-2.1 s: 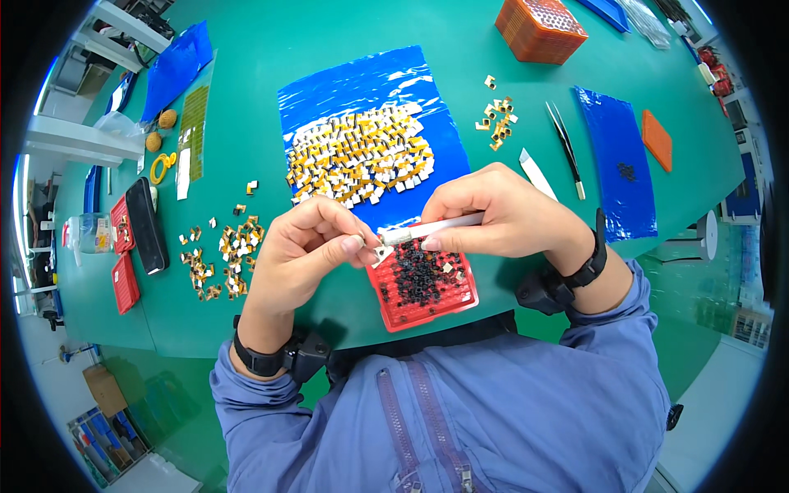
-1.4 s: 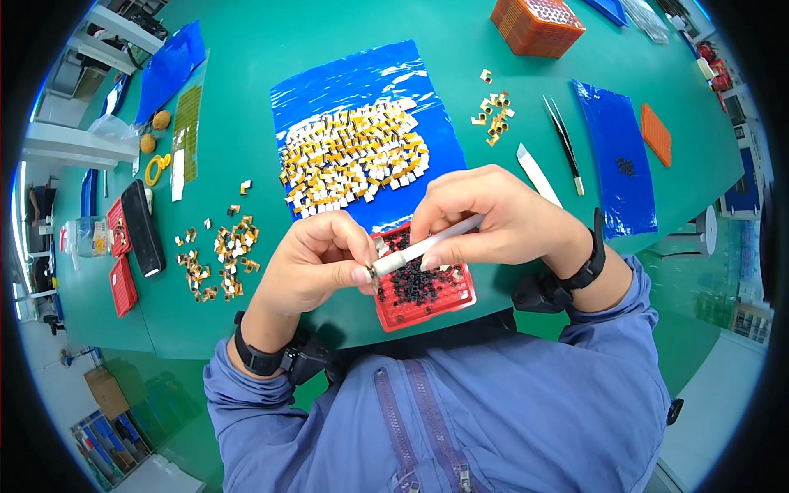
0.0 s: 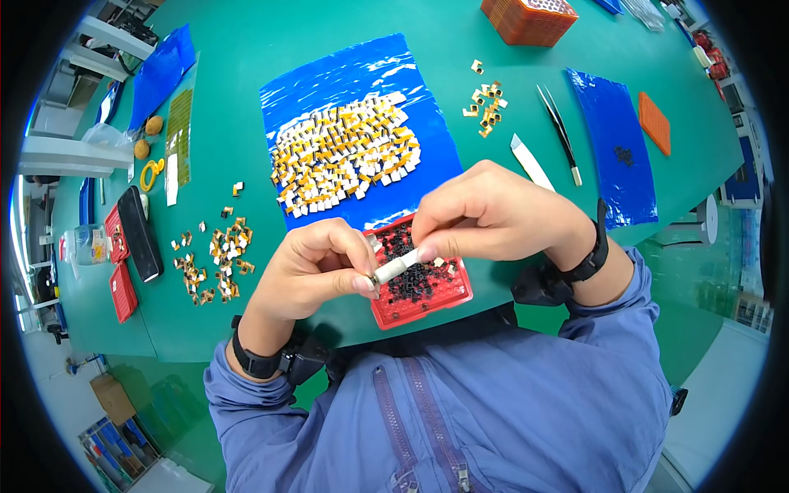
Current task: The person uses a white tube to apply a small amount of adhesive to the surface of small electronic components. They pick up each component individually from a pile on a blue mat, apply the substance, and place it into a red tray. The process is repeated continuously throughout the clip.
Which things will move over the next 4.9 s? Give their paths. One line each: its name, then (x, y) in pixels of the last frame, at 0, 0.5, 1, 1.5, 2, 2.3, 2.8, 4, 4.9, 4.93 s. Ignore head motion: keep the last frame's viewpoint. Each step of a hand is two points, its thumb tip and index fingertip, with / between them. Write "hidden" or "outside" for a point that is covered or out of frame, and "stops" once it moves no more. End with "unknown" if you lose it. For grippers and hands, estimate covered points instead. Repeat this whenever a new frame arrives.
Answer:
white pen-shaped tube tool: (418, 255) (441, 199) (439, 202) (437, 200) (437, 201) (439, 196) (434, 172) (442, 176) (431, 204) (431, 208)
small gold and white flex component: (372, 281) (379, 298) (380, 310) (384, 311) (383, 310) (380, 284) (345, 196) hidden hidden hidden
small gold and white flex component: hidden hidden hidden hidden hidden hidden hidden (251, 232) (365, 232) (365, 232)
left hand: (368, 285)/(357, 271) (373, 304)/(364, 295) (369, 311)/(366, 310) (370, 312)/(370, 311) (368, 312)/(369, 311) (361, 284)/(363, 280) (338, 201)/(332, 197) (250, 239)/(241, 238) (347, 239)/(353, 230) (347, 234)/(354, 227)
right hand: (430, 266)/(432, 249) (437, 216)/(448, 194) (433, 222)/(446, 197) (433, 217)/(452, 195) (433, 218)/(450, 196) (434, 211)/(450, 190) (428, 186)/(441, 171) (438, 189)/(450, 175) (435, 213)/(436, 204) (436, 214)/(436, 208)

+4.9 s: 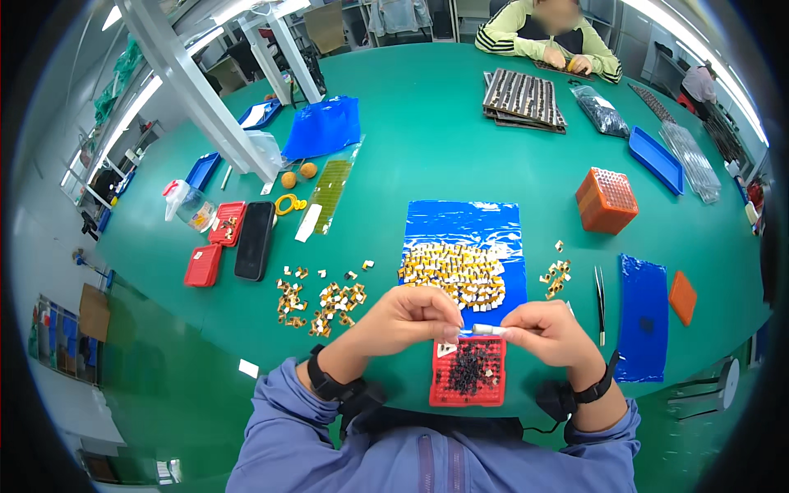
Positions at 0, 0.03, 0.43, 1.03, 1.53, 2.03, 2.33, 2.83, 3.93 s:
white pen-shaped tube tool: (502, 330) (501, 332) (502, 342) (503, 334) (496, 340) (494, 343) (493, 344) (505, 349) (510, 324)
small gold and white flex component: (461, 330) (462, 331) (472, 343) (473, 335) (466, 339) (459, 341) (459, 342) (467, 359) (464, 374)
left hand: (449, 330)/(454, 327) (450, 328)/(456, 325) (465, 336)/(469, 335) (467, 329)/(466, 330) (459, 333)/(458, 330) (453, 334)/(451, 330) (453, 337)/(453, 333) (460, 356)/(458, 351) (455, 382)/(458, 371)
right hand: (503, 336)/(504, 331) (503, 337)/(503, 334) (502, 336)/(499, 338) (504, 329)/(502, 334) (497, 344)/(501, 345) (493, 349)/(494, 346) (494, 349)/(498, 347) (501, 361)/(511, 348) (504, 336)/(516, 327)

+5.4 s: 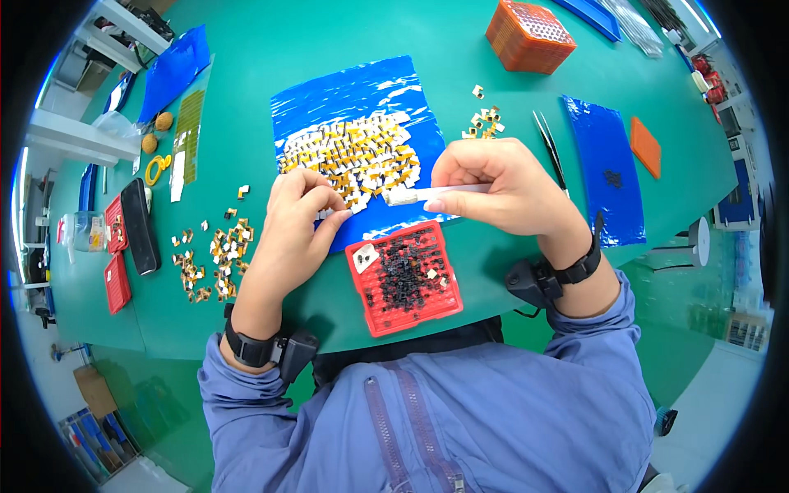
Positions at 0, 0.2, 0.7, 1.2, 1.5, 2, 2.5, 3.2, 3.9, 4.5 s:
white pen-shaped tube tool: (438, 192) (439, 191) (439, 186) (439, 191) (436, 200) (457, 217) (456, 215) (450, 236) (450, 243) (450, 251)
small gold and white flex component: hidden hidden hidden (224, 220) (273, 239) (396, 220) (402, 230) (404, 253) (404, 266) (405, 279)
left hand: (339, 215)/(333, 210) (342, 208)/(337, 197) (233, 223)/(223, 212) (224, 230)/(217, 223) (269, 244)/(264, 238) (385, 223)/(405, 216) (394, 234)/(395, 229) (397, 257)/(398, 252) (394, 268)/(397, 265) (396, 283)/(396, 278)
right hand: (430, 206)/(448, 196) (432, 205)/(450, 195) (432, 199)/(448, 193) (433, 202)/(450, 194) (439, 216)/(446, 201) (451, 214)/(451, 226) (452, 206)/(455, 220) (450, 239)/(450, 239) (443, 250)/(451, 248) (446, 262)/(450, 256)

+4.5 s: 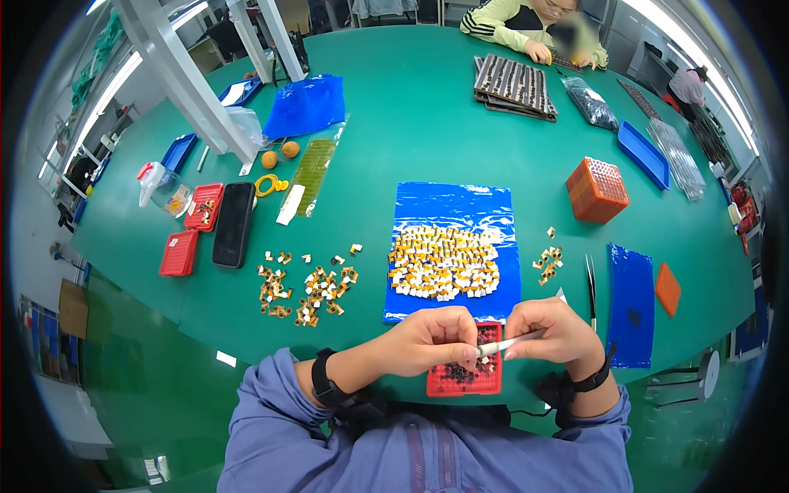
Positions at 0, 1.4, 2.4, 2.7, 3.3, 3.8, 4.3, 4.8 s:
white pen-shaped tube tool: (509, 343) (512, 306) stops
small gold and white flex component: (477, 352) (462, 351) (441, 315) (426, 299) (434, 293) hidden hidden hidden
left hand: (471, 353)/(470, 351) (448, 360)/(453, 353) (430, 319)/(434, 314) (418, 300)/(417, 293) (425, 294)/(425, 285) (342, 263)/(338, 247) (347, 274)/(344, 263) (352, 261)/(350, 256)
right hand: (505, 350)/(507, 347) (506, 316)/(513, 310) stops

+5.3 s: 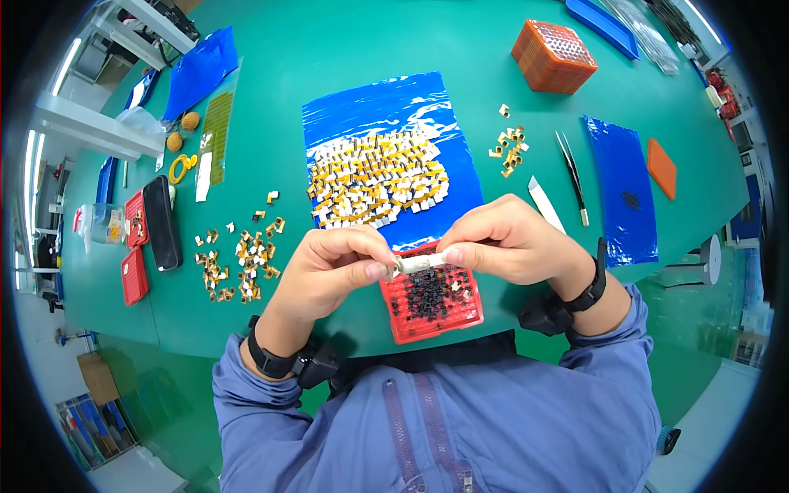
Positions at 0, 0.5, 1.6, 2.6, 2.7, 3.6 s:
white pen-shaped tube tool: (443, 258) (449, 258) (448, 266) (507, 156) (508, 153) (561, 123)
small gold and white flex component: (394, 270) (396, 279) (402, 284) (365, 222) (368, 225) hidden
left hand: (379, 270)/(390, 261) (390, 281)/(381, 268) (395, 288)/(387, 277) (354, 226)/(349, 217) (360, 228)/(354, 220) (359, 205)/(353, 193)
right hand: (446, 259)/(442, 259) (444, 262)/(442, 258) (452, 268)/(448, 260) (494, 163)/(505, 151) (495, 159)/(506, 148) (546, 128)/(547, 124)

